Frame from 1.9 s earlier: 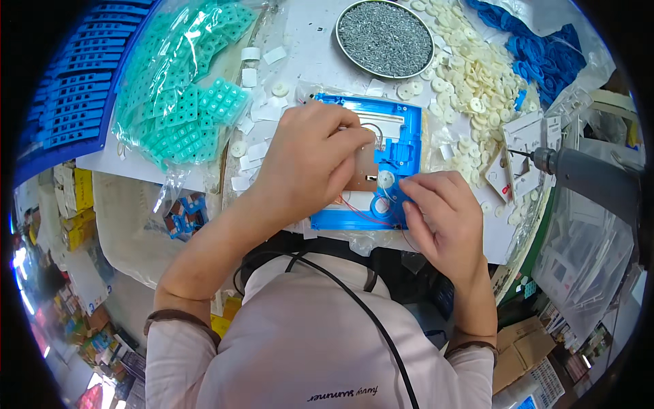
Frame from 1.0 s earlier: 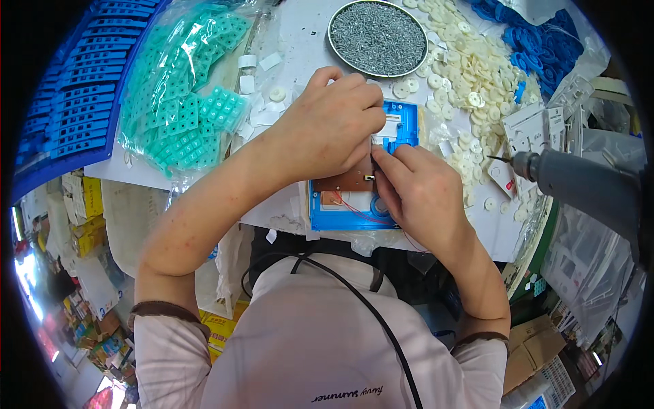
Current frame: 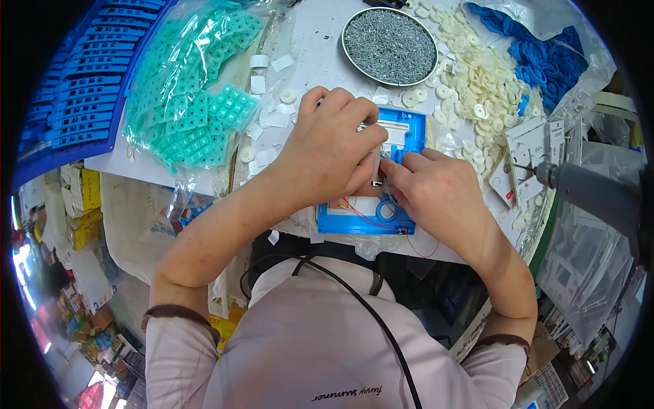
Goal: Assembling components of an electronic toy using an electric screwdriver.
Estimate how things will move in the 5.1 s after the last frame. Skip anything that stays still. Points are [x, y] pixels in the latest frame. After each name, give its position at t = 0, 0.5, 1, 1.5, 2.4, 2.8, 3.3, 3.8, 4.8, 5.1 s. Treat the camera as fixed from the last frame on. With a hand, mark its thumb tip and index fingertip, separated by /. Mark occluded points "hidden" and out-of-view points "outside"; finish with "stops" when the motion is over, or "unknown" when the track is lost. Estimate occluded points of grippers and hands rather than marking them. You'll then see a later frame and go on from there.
black plastic feeder mechanism: hidden outside outside outside outside outside outside outside [369, 159] [372, 158]
left hand: [362, 157]/[380, 139] [305, 115]/[313, 95] [335, 113]/[339, 101] [372, 142]/[372, 126] [364, 148]/[367, 142] [367, 155]/[369, 148] [355, 171]/[360, 162] [354, 173]/[358, 163] [326, 130]/[329, 127] [341, 145]/[340, 140]
right hand: [403, 188]/[394, 167] [408, 189]/[393, 160] [400, 179]/[395, 162] [388, 140]/[389, 135] [387, 180]/[384, 119] [395, 195]/[392, 130] [503, 25]/[493, 13] [408, 1]/[411, 0] [395, 176]/[397, 147] [392, 166]/[390, 145]

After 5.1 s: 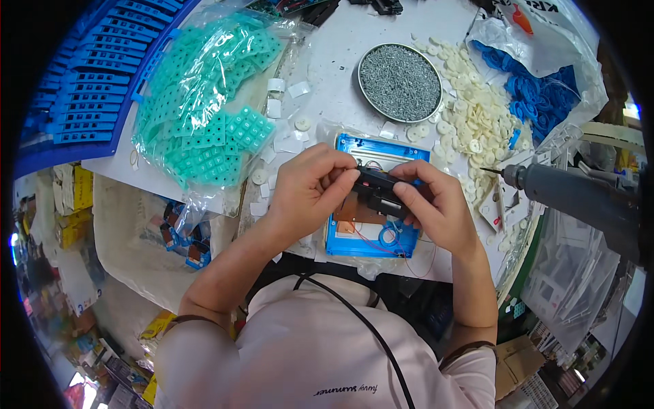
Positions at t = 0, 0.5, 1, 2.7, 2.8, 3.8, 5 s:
black plastic feeder mechanism: [383, 191] [384, 190] [374, 204] [374, 190] [373, 189] [381, 193] [377, 196]
left hand: [352, 175]/[350, 170] [352, 176]/[350, 174] [348, 172]/[348, 170] [340, 158]/[341, 159] [341, 158]/[340, 160] [359, 176]/[353, 170] [350, 199]/[349, 192]
right hand: [396, 196]/[394, 176] [404, 215]/[399, 190] [391, 227]/[387, 205] [393, 211]/[387, 166] [391, 210]/[384, 165] [392, 215]/[389, 165] [394, 216]/[372, 186]

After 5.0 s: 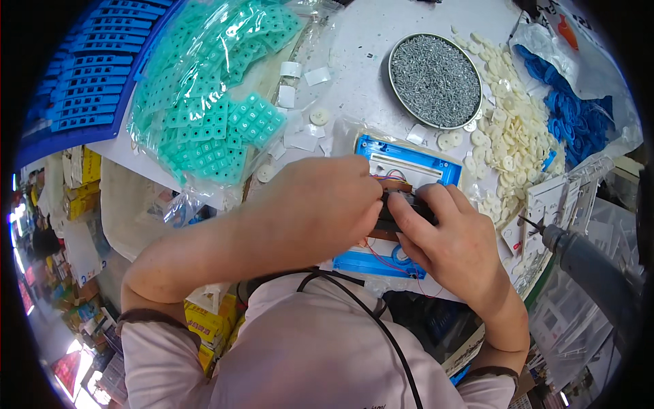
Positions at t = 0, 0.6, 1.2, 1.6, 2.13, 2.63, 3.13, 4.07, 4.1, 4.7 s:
black plastic feeder mechanism: [396, 213] [384, 218] [390, 218] [389, 219] [389, 219] [389, 219] [389, 219] [390, 217] stops
gray electric screwdriver: [598, 278] [598, 278] [598, 278] [598, 278] [609, 236] [566, 335] [540, 358] [532, 304] [532, 304] [507, 325]
left hand: [366, 212]/[365, 203] [377, 193]/[368, 190] [390, 156]/[378, 151] [429, 79]/[427, 80] [455, 69]/[451, 66] [398, 242]/[413, 236] [390, 257]/[400, 248] [366, 234]/[378, 202] stops
right hand: [411, 233]/[393, 199] [407, 238]/[390, 202] [407, 237]/[412, 189] [411, 246]/[433, 197] [620, 278]/[635, 170] [548, 372]/[603, 314] outside/[540, 359] [446, 314]/[503, 232] [443, 316]/[501, 232] [381, 294]/[438, 254]

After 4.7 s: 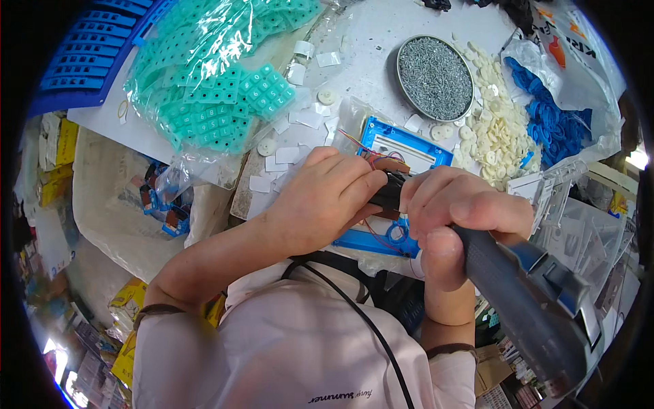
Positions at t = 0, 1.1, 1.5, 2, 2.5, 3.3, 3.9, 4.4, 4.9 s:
blue toy housing with circuit board: [390, 186] [390, 186] [390, 186] [390, 186] [390, 186] [390, 186] [390, 186] [429, 208] [99, 202]
black plastic feeder mechanism: [388, 192] [427, 158] [419, 154] [427, 154] [427, 154] [427, 154] [431, 157] [470, 181] hidden
gray electric screwdriver: [509, 286] [609, 239] [609, 239] [609, 239] [569, 229] [563, 275] [557, 191] [614, 225] [593, 222]
left hand: [367, 213]/[382, 184] [375, 158]/[373, 109] [382, 199]/[398, 149] [404, 146]/[404, 127] [441, 78]/[434, 75] [418, 200]/[433, 189] [406, 173]/[418, 153] [421, 193]/[437, 170] [99, 207]/[101, 198]
right hand: [420, 246]/[468, 208] [425, 188]/[437, 143] [427, 173]/[436, 142] [484, 177]/[484, 142] [535, 280]/[580, 184] [540, 289]/[568, 229] [479, 148]/[501, 135] [601, 188]/[614, 149] [567, 179]/[582, 168]

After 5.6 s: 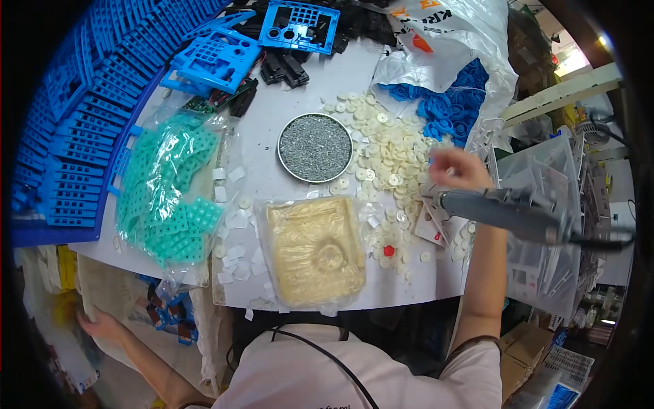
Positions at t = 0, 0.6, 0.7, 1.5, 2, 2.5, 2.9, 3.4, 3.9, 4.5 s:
round blue plastic dial: hidden [425, 214] [382, 257] [331, 252] stops
empty blue toy housing: hidden hidden hidden hidden [118, 168] [125, 158] [110, 162] [106, 142] [266, 247] [300, 302]
white printed faceplate: hidden hidden hidden hidden hidden hidden hidden [458, 223] [499, 214] [298, 273]
left hand: [92, 308]/[81, 314] [242, 279]/[247, 263] [274, 286]/[281, 270] [318, 287]/[328, 268] [314, 295]/[325, 273] [128, 149]/[117, 148] [120, 144]/[107, 145] [96, 117]/[92, 114] [211, 205]/[227, 207] [279, 231]/[303, 231]
right hand: [434, 171]/[426, 151] [439, 216]/[441, 203] [394, 267]/[394, 249] [342, 247]/[345, 243] [343, 247]/[342, 239] [372, 261]/[371, 250] [376, 268]/[375, 258] [458, 211]/[468, 198] [504, 227]/[509, 204] [352, 294]/[319, 291]

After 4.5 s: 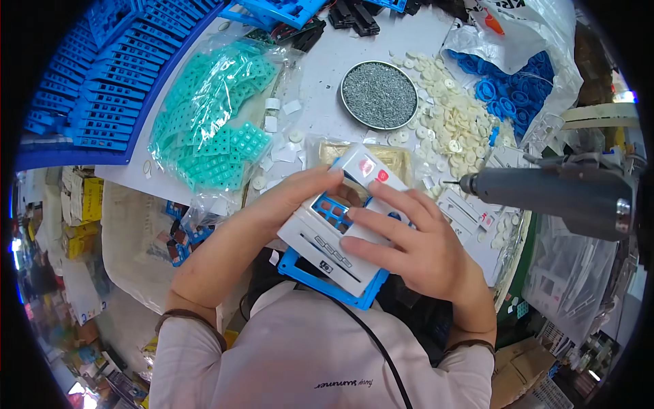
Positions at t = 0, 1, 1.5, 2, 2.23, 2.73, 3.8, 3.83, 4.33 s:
empty blue toy housing: [337, 251] [349, 189] [335, 196] [324, 198] [327, 196] [330, 178] [369, 183] [365, 184] [392, 194]
white printed faceplate: [342, 218] [326, 206] [321, 208] [316, 209] [321, 203] [324, 187] [360, 195] [357, 195] [381, 211]
left hand: [331, 168]/[354, 177] [292, 217]/[277, 145] [287, 220]/[274, 149] [282, 224]/[264, 152] [283, 216]/[272, 149] [282, 183]/[283, 163] [305, 178]/[307, 191] [308, 184]/[306, 198] [316, 188]/[317, 190]
right hand: [395, 252]/[363, 241] [359, 221]/[372, 176] [352, 224]/[361, 180] [347, 223]/[352, 182] [355, 213]/[354, 179] [352, 239]/[354, 193] [392, 227]/[382, 203] [392, 225]/[382, 201] [405, 245]/[401, 212]

